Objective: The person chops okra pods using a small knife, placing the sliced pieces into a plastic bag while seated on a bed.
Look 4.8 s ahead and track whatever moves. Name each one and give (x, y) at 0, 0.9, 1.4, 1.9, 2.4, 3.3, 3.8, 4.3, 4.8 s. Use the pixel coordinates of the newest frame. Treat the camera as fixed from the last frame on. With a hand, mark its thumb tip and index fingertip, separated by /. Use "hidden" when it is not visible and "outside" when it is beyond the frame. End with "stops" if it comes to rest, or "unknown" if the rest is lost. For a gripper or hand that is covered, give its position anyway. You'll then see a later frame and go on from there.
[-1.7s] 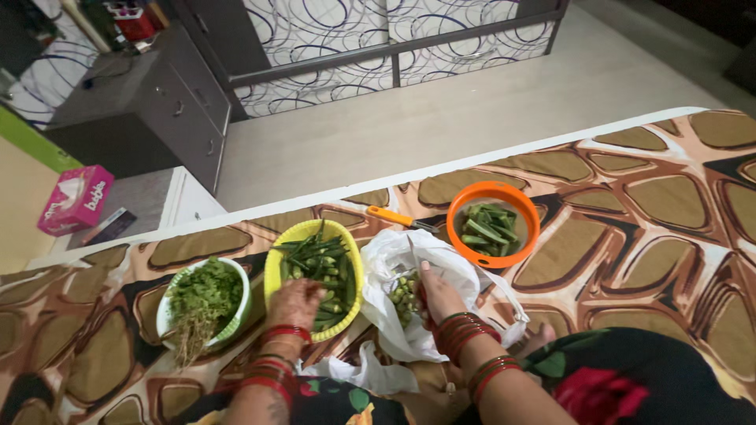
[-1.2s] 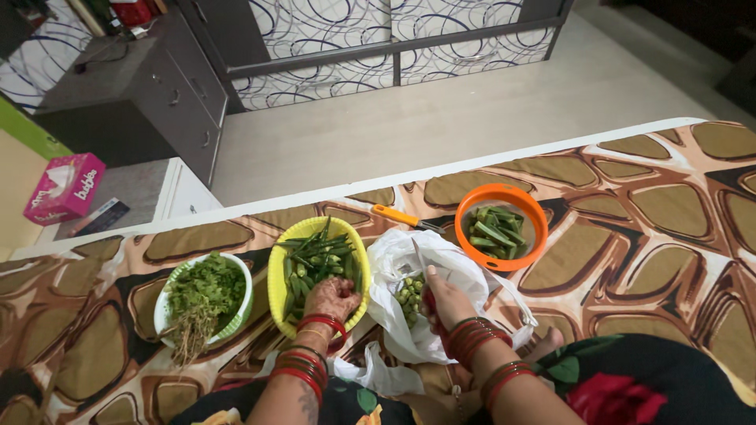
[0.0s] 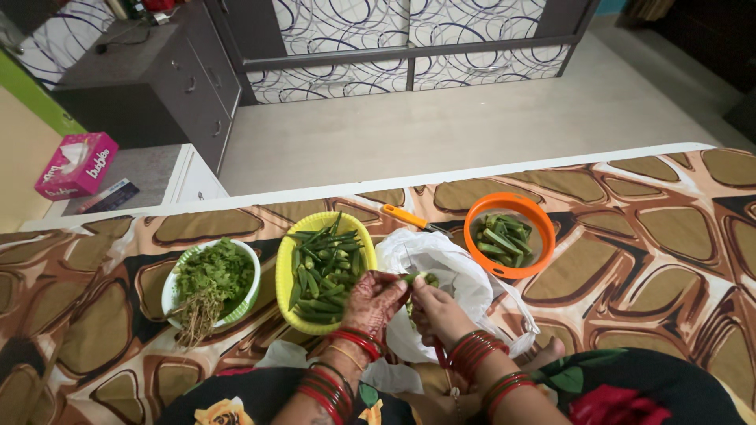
small red-handled knife: (425, 305) (435, 293) (436, 296) (422, 301) (424, 306) (431, 293) (433, 293) (427, 302) (428, 299)
green okra pod: (404, 279) hidden hidden (364, 283) (383, 289) (353, 275) (370, 284) (388, 295) (381, 288)
green okra pod: hidden hidden (336, 296) (389, 277) (405, 283) hidden hidden hidden hidden
left hand: (398, 287)/(391, 279) (338, 301)/(340, 289) (333, 307)/(338, 293) (384, 281)/(381, 273) (410, 288)/(408, 282) (368, 278)/(362, 267) (345, 294)/(329, 289) (407, 296)/(400, 286) (405, 280)/(402, 282)
right hand: (419, 278)/(420, 305) (437, 270)/(434, 302) (436, 270)/(433, 302) (417, 280)/(421, 305) (419, 279)/(426, 307) (430, 274)/(430, 300) (432, 272)/(433, 302) (415, 284)/(414, 306) (427, 275)/(427, 304)

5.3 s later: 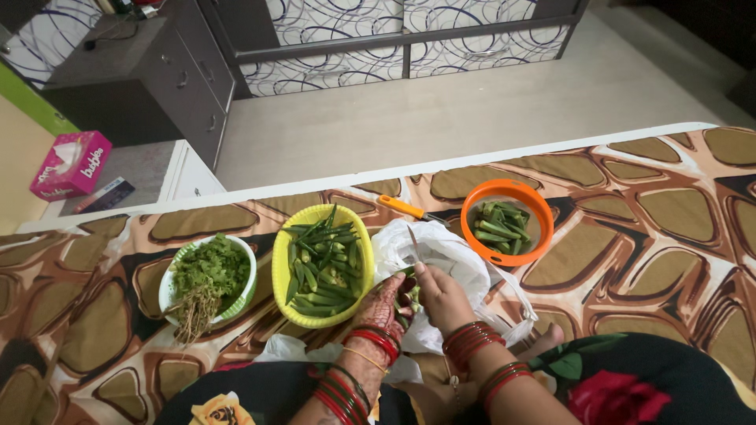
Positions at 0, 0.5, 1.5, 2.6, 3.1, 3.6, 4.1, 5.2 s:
small red-handled knife: (419, 262) (422, 265) (426, 270) (425, 273) (414, 272) (425, 291) (430, 281) (431, 288)
green okra pod: (406, 271) (434, 263) hidden hidden hidden hidden hidden hidden
left hand: (399, 275)/(405, 280) (430, 234)/(438, 233) (308, 270)/(299, 255) (341, 306)/(332, 296) (408, 283)/(404, 274) (403, 274)/(396, 259) (392, 273)/(378, 261) (340, 279)/(347, 276)
right hand: (420, 267)/(416, 288) (433, 294)/(445, 291) (425, 284)/(433, 274) (423, 288)/(431, 281) (414, 271)/(414, 294) (420, 266)/(426, 295) (429, 260)/(430, 287) (430, 261)/(429, 289)

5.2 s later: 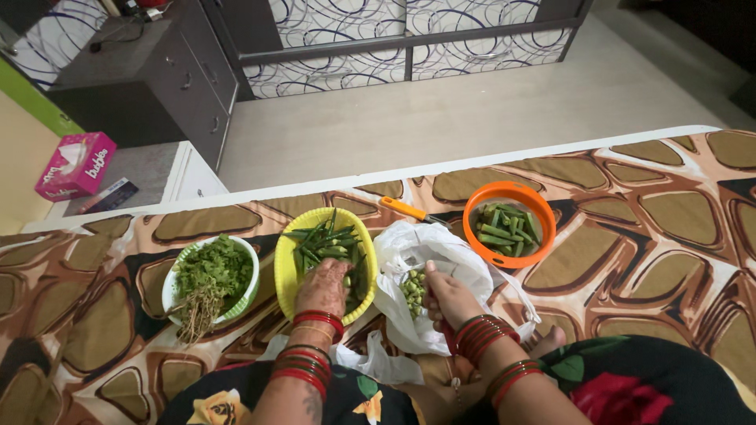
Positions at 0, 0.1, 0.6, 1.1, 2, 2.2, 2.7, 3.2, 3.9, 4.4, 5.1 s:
green okra pod: hidden hidden (354, 274) (391, 285) (362, 277) (320, 277) hidden hidden hidden (400, 301) hidden
green okra pod: hidden hidden (363, 274) (403, 276) (362, 264) (332, 265) hidden hidden hidden hidden hidden
green okra pod: hidden hidden hidden hidden hidden hidden (345, 283) (392, 280) (398, 271) (410, 278) hidden
left hand: (340, 280)/(347, 277) (342, 280)/(347, 277) (360, 279)/(361, 270) (408, 282)/(403, 269) (349, 256)/(353, 247) (312, 241)/(320, 241) (362, 291)/(346, 289) (400, 288)/(394, 276) (398, 270)/(393, 261) (403, 271)/(399, 269) (457, 175)/(482, 196)
right hand: (430, 263)/(429, 290) (430, 263)/(430, 290) (423, 268)/(427, 294) (418, 268)/(420, 295) (430, 261)/(428, 291) (433, 259)/(429, 289) (433, 260)/(431, 289) (410, 275)/(413, 298) (423, 265)/(425, 290) (427, 266)/(423, 291) (439, 275)/(435, 276)

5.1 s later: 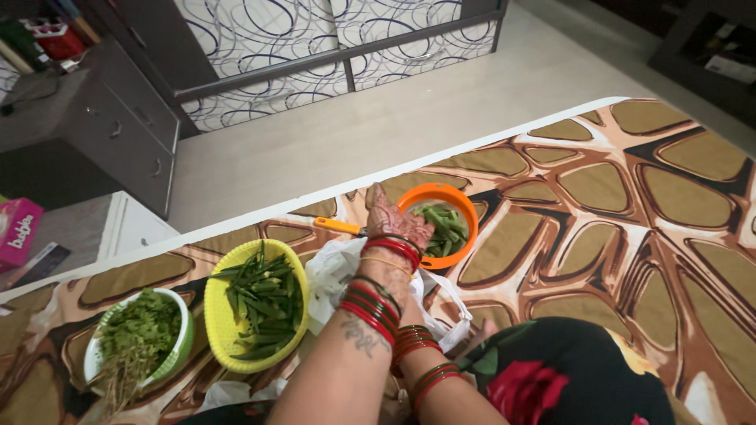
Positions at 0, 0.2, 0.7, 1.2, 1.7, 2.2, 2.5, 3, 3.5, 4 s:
small red-handled knife: (349, 301) (351, 300) (356, 298) (359, 291) (359, 291) (357, 309) (359, 316) (342, 326) (353, 296) (370, 278)
white plastic bag: (366, 295) (366, 295) (366, 295) (366, 295) (387, 301) (367, 303) (374, 300) (370, 299) (368, 303) (369, 307)
left hand: (374, 187)/(407, 201) (336, 182)/(365, 182) (316, 304)/(316, 289) (426, 227)/(424, 217) (325, 265)/(322, 254) (327, 324)/(307, 300) (316, 319)/(307, 301) (334, 315)/(317, 294) (327, 335)/(326, 309) (290, 310)/(290, 304)
right hand: (377, 289)/(375, 290) (374, 293)/(376, 291) (371, 302)/(372, 285) (490, 233)/(489, 220) (448, 196)/(461, 189) (387, 306)/(389, 295) (385, 330)/(388, 317) (371, 344)/(370, 325) (369, 320)/(374, 296) (377, 296)/(395, 285)

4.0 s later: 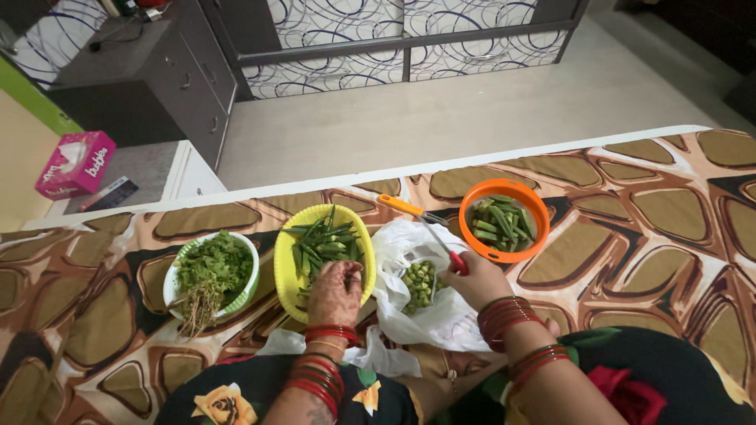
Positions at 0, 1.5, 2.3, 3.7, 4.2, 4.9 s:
small red-handled knife: (451, 254) (460, 249) (437, 235) (414, 278) (412, 277) hidden
white plastic bag: (430, 284) (419, 280) (415, 274) stops
green okra pod: hidden hidden hidden (391, 263) (396, 264) (463, 231)
left hand: (360, 272)/(360, 267) (379, 315)/(378, 282) (314, 306)/(312, 297) (381, 266)/(377, 258) (395, 273)/(385, 264) (452, 232)/(445, 233)
right hand: (441, 275)/(457, 268) (455, 264)/(465, 256) (440, 243)/(430, 253) (406, 266)/(401, 278) (406, 264)/(414, 286) (430, 268)/(441, 271)

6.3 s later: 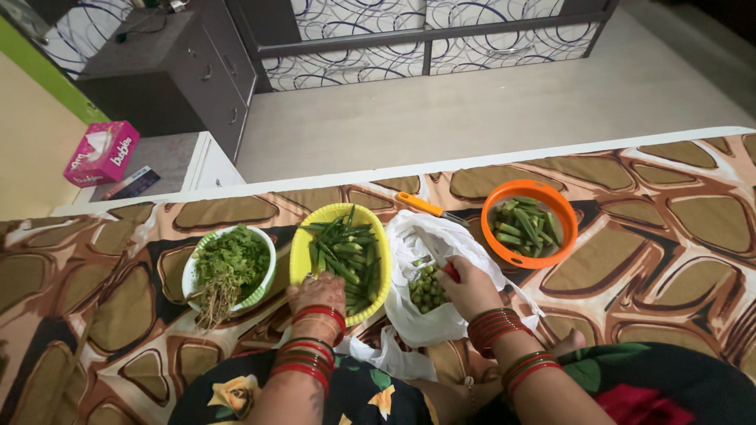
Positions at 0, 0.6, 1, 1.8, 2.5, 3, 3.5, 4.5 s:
small red-handled knife: (445, 266) (443, 262) (439, 275) (442, 288) (436, 272) (440, 267) (435, 282) (436, 283)
green okra pod: hidden (364, 263) (407, 273) (408, 268) (368, 258) hidden hidden hidden
green okra pod: hidden hidden hidden hidden hidden (366, 270) (416, 269) (407, 263)
left hand: (334, 291)/(337, 291) (363, 278)/(351, 270) (412, 284)/(405, 269) (414, 276)/(406, 266) (378, 261)/(368, 247) (375, 280)/(362, 260) (411, 281)/(410, 263) (406, 261)/(402, 262)
right hand: (437, 275)/(446, 264) (443, 265)/(439, 271) (430, 262)/(431, 288) (431, 258)/(439, 287) (433, 260)/(439, 289) (440, 257)/(441, 288) (423, 267)/(428, 292) (426, 262)/(436, 291)

